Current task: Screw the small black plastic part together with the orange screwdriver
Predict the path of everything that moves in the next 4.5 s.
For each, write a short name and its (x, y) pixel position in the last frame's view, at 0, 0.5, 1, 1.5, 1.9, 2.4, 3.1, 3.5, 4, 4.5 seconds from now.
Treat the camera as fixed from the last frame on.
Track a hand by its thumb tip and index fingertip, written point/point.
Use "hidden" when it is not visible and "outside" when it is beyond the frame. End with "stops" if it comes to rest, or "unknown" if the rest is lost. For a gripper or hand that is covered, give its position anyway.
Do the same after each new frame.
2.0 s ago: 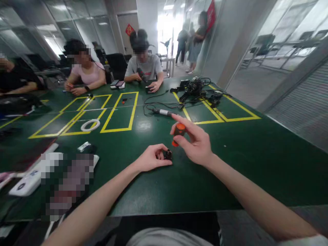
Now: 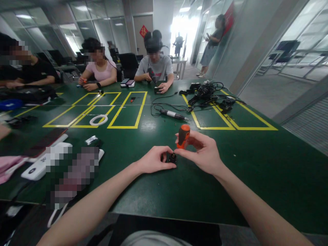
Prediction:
orange and black screwdriver: (182, 138) (183, 138) (184, 142) (183, 136) (181, 138) (184, 137) (183, 140) (180, 138) (186, 136) (177, 134)
left hand: (177, 168)/(172, 160) (177, 169)/(173, 159) (177, 168)/(173, 159) (174, 165)/(172, 159) (175, 168)/(171, 158) (169, 163)/(169, 157) (171, 165)/(169, 157) (170, 165)/(170, 156) (173, 168)/(171, 158) (173, 168)/(170, 158)
right hand: (172, 150)/(175, 142) (171, 151)/(175, 143) (174, 158)/(179, 148) (172, 152)/(173, 144) (173, 152)/(174, 142) (171, 152)/(178, 145) (171, 156)/(174, 149) (173, 152)/(174, 152) (171, 150)/(176, 150) (173, 147)/(172, 149)

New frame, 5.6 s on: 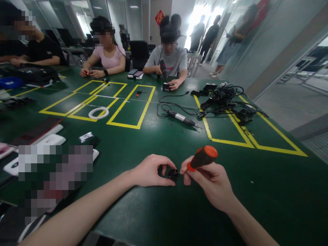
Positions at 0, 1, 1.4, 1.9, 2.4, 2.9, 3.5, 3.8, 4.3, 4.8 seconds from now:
orange and black screwdriver: (199, 160) (202, 150) (187, 151) (194, 145) (193, 150) (197, 154) (186, 149) (200, 155) (189, 148) (186, 146)
small black plastic part: (172, 174) (171, 165) (169, 165) (169, 166) (169, 164) (170, 164) (173, 169) (170, 165) (173, 167) (176, 171)
left hand: (177, 188)/(175, 173) (176, 177)/(174, 166) (173, 174)/(170, 166) (173, 176)/(172, 166) (171, 174)/(173, 166) (174, 175)/(177, 157) (177, 183)/(182, 164) (178, 179)/(176, 168) (173, 176)/(181, 154) (187, 157)/(202, 128)
right hand: (186, 167)/(182, 175) (180, 164)/(185, 162) (177, 168)/(177, 165) (187, 161)/(180, 158) (181, 166)/(183, 166) (179, 167)/(183, 162) (178, 163)/(174, 169) (177, 164)/(178, 162) (173, 159)/(179, 159) (175, 158)/(174, 161)

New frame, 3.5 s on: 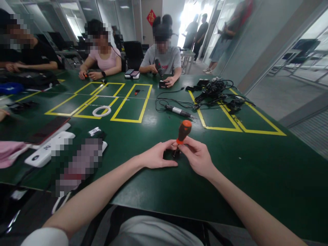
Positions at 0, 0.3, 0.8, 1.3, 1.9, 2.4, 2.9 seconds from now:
orange and black screwdriver: (182, 133) (194, 137) (185, 133) (183, 132) (180, 130) (173, 127) (166, 127)
left hand: (178, 166)/(181, 150) (178, 162)/(176, 154) (174, 160)/(179, 142) (182, 134)/(193, 112) (193, 131)/(193, 123) (183, 109)/(184, 115) (182, 119)/(168, 113)
right hand: (176, 144)/(174, 151) (176, 145)/(177, 146) (172, 143)/(177, 143) (174, 143)/(173, 146) (176, 156)/(174, 152) (171, 154)/(167, 149) (171, 154)/(167, 148)

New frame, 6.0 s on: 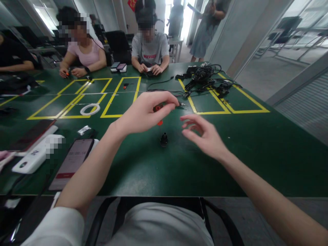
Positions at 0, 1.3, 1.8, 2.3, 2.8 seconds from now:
left hand: (170, 107)/(177, 109) (178, 110)/(164, 119) (173, 114)/(181, 113) (171, 115)/(179, 114) (168, 113)/(177, 112)

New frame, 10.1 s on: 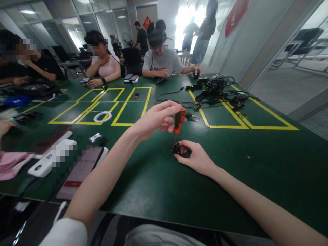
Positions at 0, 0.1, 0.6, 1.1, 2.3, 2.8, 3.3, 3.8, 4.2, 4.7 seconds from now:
orange and black screwdriver: (178, 124) (178, 124) (177, 125) (179, 124) (178, 132) (173, 131) (176, 129) (182, 128) (178, 127) (177, 126)
left hand: (185, 108)/(184, 112) (186, 109)/(186, 110) (187, 110)/(182, 111) (186, 106)/(183, 111) (183, 121)/(190, 127) (188, 115)/(190, 124) (196, 121)/(192, 126) (191, 113)/(191, 115) (193, 114)/(183, 122) (184, 112)/(192, 114)

